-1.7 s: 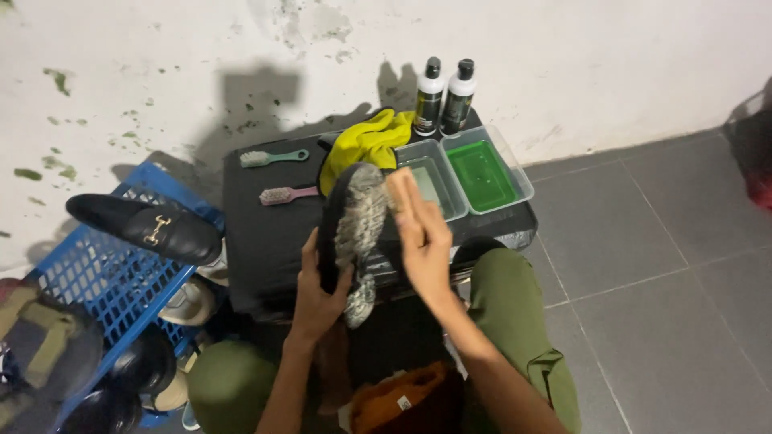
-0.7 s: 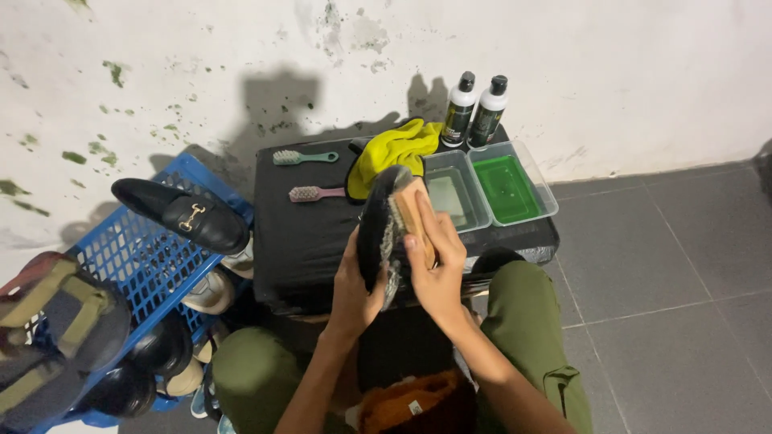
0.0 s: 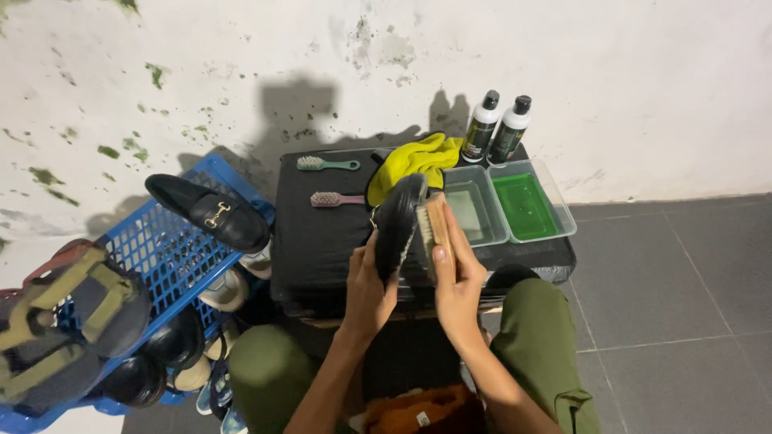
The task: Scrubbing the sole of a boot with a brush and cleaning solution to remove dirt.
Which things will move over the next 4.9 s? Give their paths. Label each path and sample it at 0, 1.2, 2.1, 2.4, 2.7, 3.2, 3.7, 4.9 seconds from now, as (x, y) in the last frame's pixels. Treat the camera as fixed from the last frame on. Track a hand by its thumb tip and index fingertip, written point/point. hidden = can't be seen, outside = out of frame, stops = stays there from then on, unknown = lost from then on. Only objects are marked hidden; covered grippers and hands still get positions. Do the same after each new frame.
black shoe with soapy treaded sole: (398, 229) (399, 237) (376, 225) (371, 226) (371, 228) (399, 222) (393, 238) (360, 249)
wooden scrub brush: (434, 234) (431, 238) (395, 258) (402, 251) (412, 245) (446, 223) (434, 230) (413, 253)
left hand: (392, 267)/(373, 228) (401, 267)/(364, 230) (382, 258)/(347, 221) (378, 255)/(339, 222) (382, 250)/(336, 221) (399, 240)/(364, 205) (385, 250)/(362, 208) (349, 258)/(329, 213)
right hand: (439, 243)/(446, 207) (425, 252)/(430, 224) (392, 278)/(389, 259) (394, 269)/(393, 250) (407, 257)/(404, 230) (446, 236)/(448, 208) (428, 244)/(419, 233) (416, 270)/(404, 263)

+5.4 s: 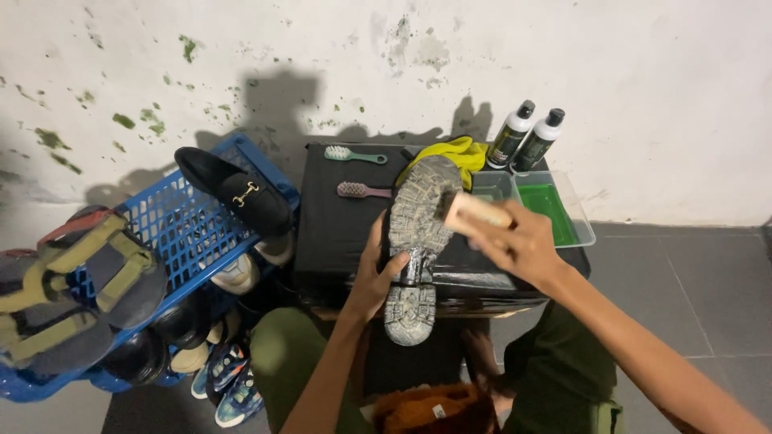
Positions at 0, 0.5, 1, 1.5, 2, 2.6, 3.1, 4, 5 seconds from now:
black shoe with soapy treaded sole: (416, 245) (416, 240) (416, 230) (418, 218) (418, 215) (430, 236) (427, 233) stops
wooden scrub brush: (478, 217) (457, 252) (474, 209) (450, 234) (465, 224) (486, 234) (471, 250) (471, 235) (459, 240)
left hand: (410, 254)/(393, 205) (409, 255)/(388, 208) (414, 242)/(380, 201) (423, 241)/(387, 204) (430, 237)/(401, 204) (431, 258)/(405, 230) (449, 260)/(419, 228) (434, 262)/(410, 232) (444, 268)/(422, 235)
right hand: (472, 238)/(469, 227) (459, 269)/(446, 261) (464, 224)/(463, 199) (442, 249)/(440, 233) (459, 236)/(452, 222) (477, 243)/(479, 217) (457, 266)/(467, 237) (460, 249)/(469, 218) (450, 258)/(454, 233)

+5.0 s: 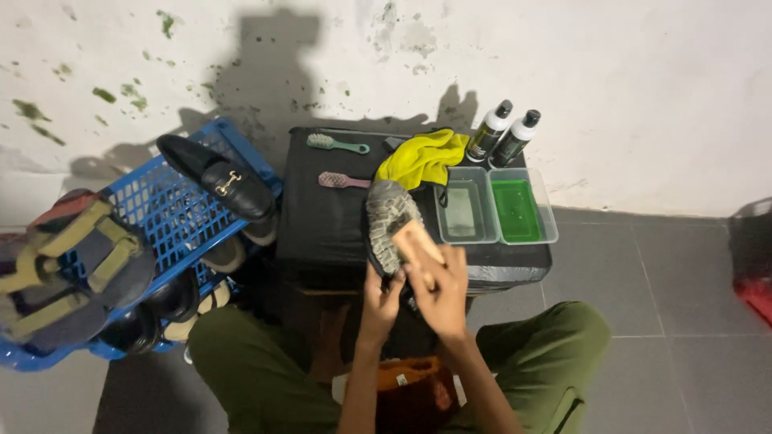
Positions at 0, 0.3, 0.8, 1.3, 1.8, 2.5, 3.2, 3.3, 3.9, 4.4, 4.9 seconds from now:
black shoe with soapy treaded sole: (388, 237) (391, 240) (405, 248) (399, 247) (411, 253) (402, 263) (409, 271) (409, 272) (407, 272) (396, 272) (394, 275)
wooden scrub brush: (417, 250) (422, 238) (440, 210) (414, 221) (434, 204) (421, 224) (414, 258) (414, 262) (420, 274) (441, 254) (434, 271)
left hand: (405, 271)/(388, 240) (406, 268)/(384, 234) (407, 272)/(390, 240) (410, 269)/(384, 235) (408, 278)/(394, 250) (400, 277)/(387, 243) (402, 284)/(394, 252) (402, 286)/(395, 253) (405, 294)/(394, 256) (390, 290)/(385, 259) (399, 284)/(368, 263)
right hand: (409, 265)/(413, 243) (414, 250)/(414, 231) (433, 219)/(435, 193) (401, 236)/(407, 209) (426, 212)/(419, 195) (416, 251)/(409, 240) (415, 277)/(397, 262) (414, 279)/(396, 270) (422, 290)/(405, 283) (442, 275)/(426, 262) (437, 288)/(423, 280)

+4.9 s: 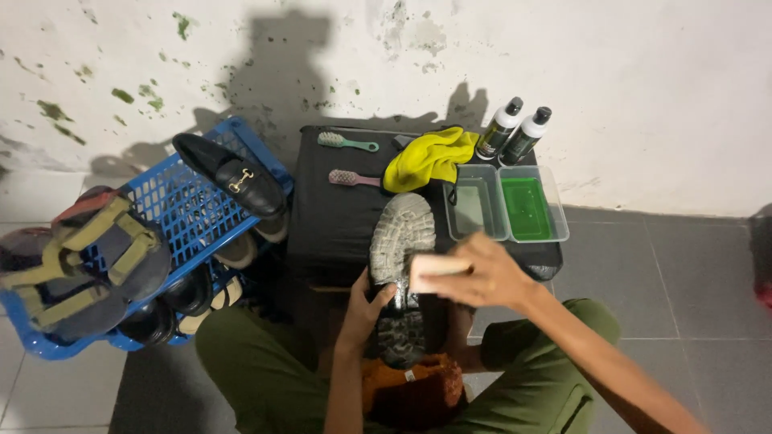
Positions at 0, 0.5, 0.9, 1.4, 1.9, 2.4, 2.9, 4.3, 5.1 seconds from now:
black shoe with soapy treaded sole: (401, 275) (408, 269) (404, 267) (404, 274) (404, 280) (409, 280) (376, 238) (370, 236) (365, 234)
wooden scrub brush: (440, 271) (453, 265) (441, 265) (454, 232) (441, 267) (460, 239) (474, 266) (435, 293) (445, 284)
left hand: (405, 284)/(374, 263) (410, 282)/(404, 252) (394, 281)/(393, 254) (397, 287)/(393, 255) (391, 292)/(386, 261) (400, 294)/(393, 263) (386, 250)/(358, 233) (377, 253)/(331, 242) (378, 248)/(332, 241)
right hand: (442, 288)/(429, 281) (455, 282)/(443, 273) (443, 282)/(429, 273) (451, 255)/(440, 238) (444, 289)/(428, 277) (459, 258)/(447, 246) (470, 284)/(468, 269) (432, 315)/(431, 306) (444, 298)/(440, 274)

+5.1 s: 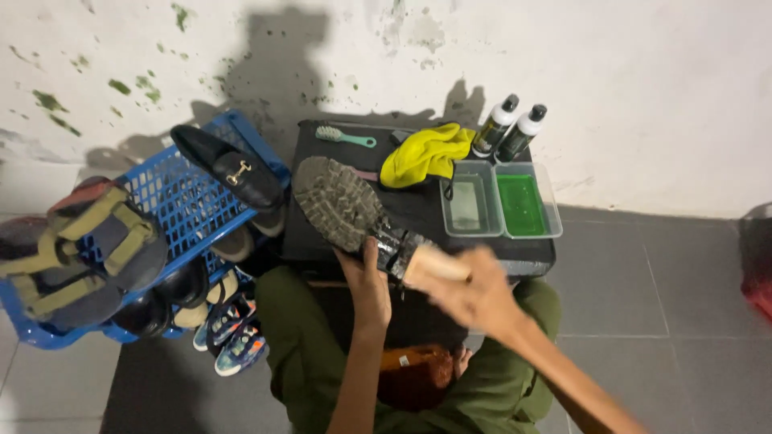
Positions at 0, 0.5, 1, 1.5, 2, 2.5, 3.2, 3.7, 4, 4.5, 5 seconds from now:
black shoe with soapy treaded sole: (359, 221) (359, 224) (356, 217) (349, 221) (349, 218) (371, 213) (427, 234) (424, 245) (425, 242) (425, 247) (419, 214)
wooden scrub brush: (437, 269) (455, 253) (438, 290) (461, 264) (459, 266) (461, 272) (448, 247) (480, 209) (472, 205) (452, 224) (467, 179)
left hand: (372, 233)/(327, 228) (367, 240)/(326, 228) (363, 236)/(326, 226) (357, 238)/(318, 225) (356, 238)/(322, 225) (375, 222)/(330, 202) (415, 263)/(386, 228) (413, 271)/(383, 232) (409, 273)/(387, 232) (406, 276)/(395, 234) (428, 241)/(396, 206)
right hand: (436, 283)/(433, 259) (444, 273)/(438, 265) (436, 312)/(427, 300) (453, 282)/(452, 272) (451, 285)/(457, 291) (458, 292)/(449, 275) (448, 263)/(432, 256) (473, 227)/(463, 219) (466, 227)/(457, 215) (453, 243)/(438, 230) (460, 201)/(447, 174)

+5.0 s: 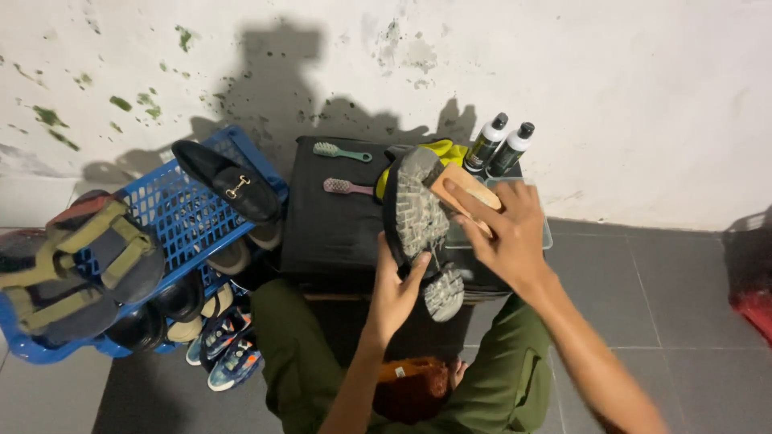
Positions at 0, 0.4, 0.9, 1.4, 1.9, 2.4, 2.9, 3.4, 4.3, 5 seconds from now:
black shoe with soapy treaded sole: (421, 229) (417, 222) (420, 221) (412, 224) (422, 235) (424, 235) (418, 235) (422, 255) (419, 263) (430, 243)
wooden scrub brush: (467, 197) (460, 230) (444, 258) (433, 263) (474, 246) (463, 246) (453, 247) (460, 244) (481, 223) (477, 196)
left hand: (430, 255)/(399, 222) (423, 253)/(397, 223) (439, 265)/(409, 230) (430, 268)/(404, 236) (419, 266)/(397, 234) (414, 270)/(401, 233) (415, 266)/(402, 228) (424, 281)/(408, 243) (404, 305)/(389, 269) (419, 272)/(397, 237)
right hand: (460, 217)/(448, 191) (455, 243)/(454, 213) (439, 272)/(445, 238) (433, 278)/(435, 247) (469, 260)/(475, 227) (457, 260)/(465, 229) (447, 265)/(456, 235) (449, 262)/(462, 233) (471, 237)/(486, 207) (468, 206)/(479, 180)

